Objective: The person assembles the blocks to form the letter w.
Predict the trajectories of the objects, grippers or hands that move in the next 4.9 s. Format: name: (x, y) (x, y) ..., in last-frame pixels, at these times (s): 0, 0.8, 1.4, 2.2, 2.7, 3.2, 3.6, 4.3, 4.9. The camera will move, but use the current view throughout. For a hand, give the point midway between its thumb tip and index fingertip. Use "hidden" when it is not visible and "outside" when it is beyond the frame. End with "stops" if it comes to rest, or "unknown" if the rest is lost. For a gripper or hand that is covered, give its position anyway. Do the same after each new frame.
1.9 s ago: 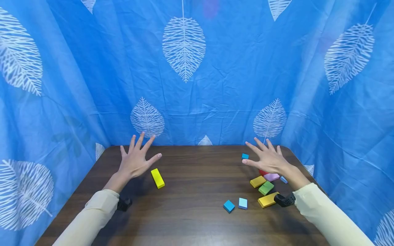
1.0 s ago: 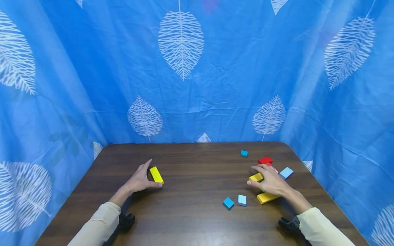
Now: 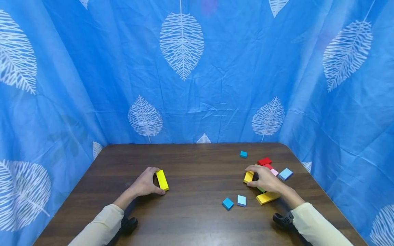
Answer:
long bright yellow block: (163, 180) (178, 191) (182, 194) (182, 192) (184, 190) stops
short golden yellow block: (249, 177) (225, 169) (201, 168) (186, 169) (182, 171) (178, 173) stops
left hand: (163, 182) (179, 194) (183, 196) (181, 191) (183, 192) (183, 191) (184, 191) (183, 191) (182, 178)
right hand: (248, 177) (224, 170) (201, 168) (189, 166) (185, 169) (181, 171) (180, 172) (180, 172) (193, 162)

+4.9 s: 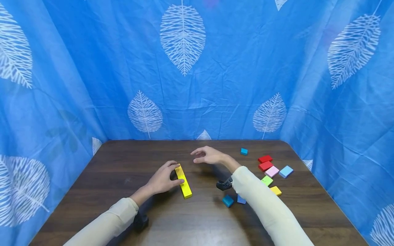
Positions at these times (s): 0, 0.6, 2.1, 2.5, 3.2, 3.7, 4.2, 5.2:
teal square block: (228, 201) (228, 201) (218, 195) (207, 196) (197, 197) stops
right hand: (193, 159) (216, 174) (220, 198) (208, 198) (198, 200) (197, 201) (196, 200) (221, 185)

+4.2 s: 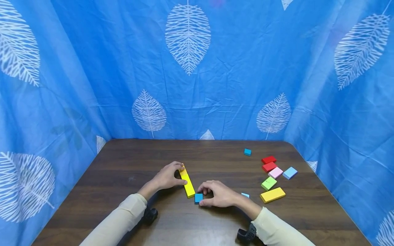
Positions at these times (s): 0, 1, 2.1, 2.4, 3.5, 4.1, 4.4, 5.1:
right hand: (200, 200) (225, 185) (258, 185) (264, 188) (271, 201) (270, 193) (270, 188) (264, 185)

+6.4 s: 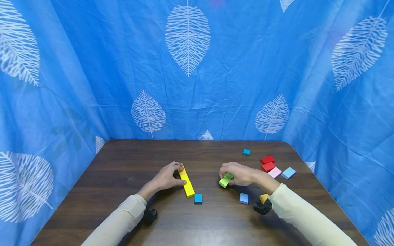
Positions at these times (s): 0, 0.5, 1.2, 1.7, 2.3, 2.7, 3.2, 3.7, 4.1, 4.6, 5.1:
light green block: (226, 180) (210, 184) (210, 184) (208, 185) (207, 187) stops
right hand: (226, 183) (211, 188) (213, 182) (210, 185) (208, 187) (208, 187) (208, 186) (223, 174) (235, 170) (250, 168) (270, 169)

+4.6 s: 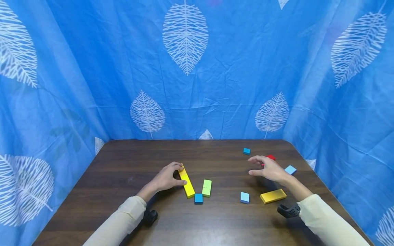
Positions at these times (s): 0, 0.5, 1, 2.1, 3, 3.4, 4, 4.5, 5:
pink block: (275, 172) (275, 172) (275, 172) (274, 168) (249, 168) (236, 169) (223, 171) (211, 173) (209, 174)
right hand: (251, 167) (270, 168) (277, 170) (274, 169) (248, 168) (237, 169) (221, 171) (210, 173) (209, 172)

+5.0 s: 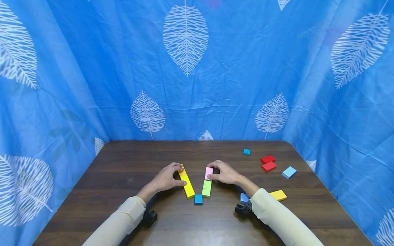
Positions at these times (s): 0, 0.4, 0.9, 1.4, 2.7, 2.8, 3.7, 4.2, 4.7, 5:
light blue square block: (244, 197) (244, 197) (244, 197) (244, 197) (244, 197) (244, 197) (245, 198) (243, 195) (236, 183) (228, 175)
left hand: (186, 178) (186, 177) (186, 178) (186, 177) (207, 177) (210, 177) (212, 181) stops
right hand: (208, 173) (209, 174) (208, 174) (214, 169) (248, 186) (248, 191) (248, 199) (246, 197) (238, 185) (231, 177)

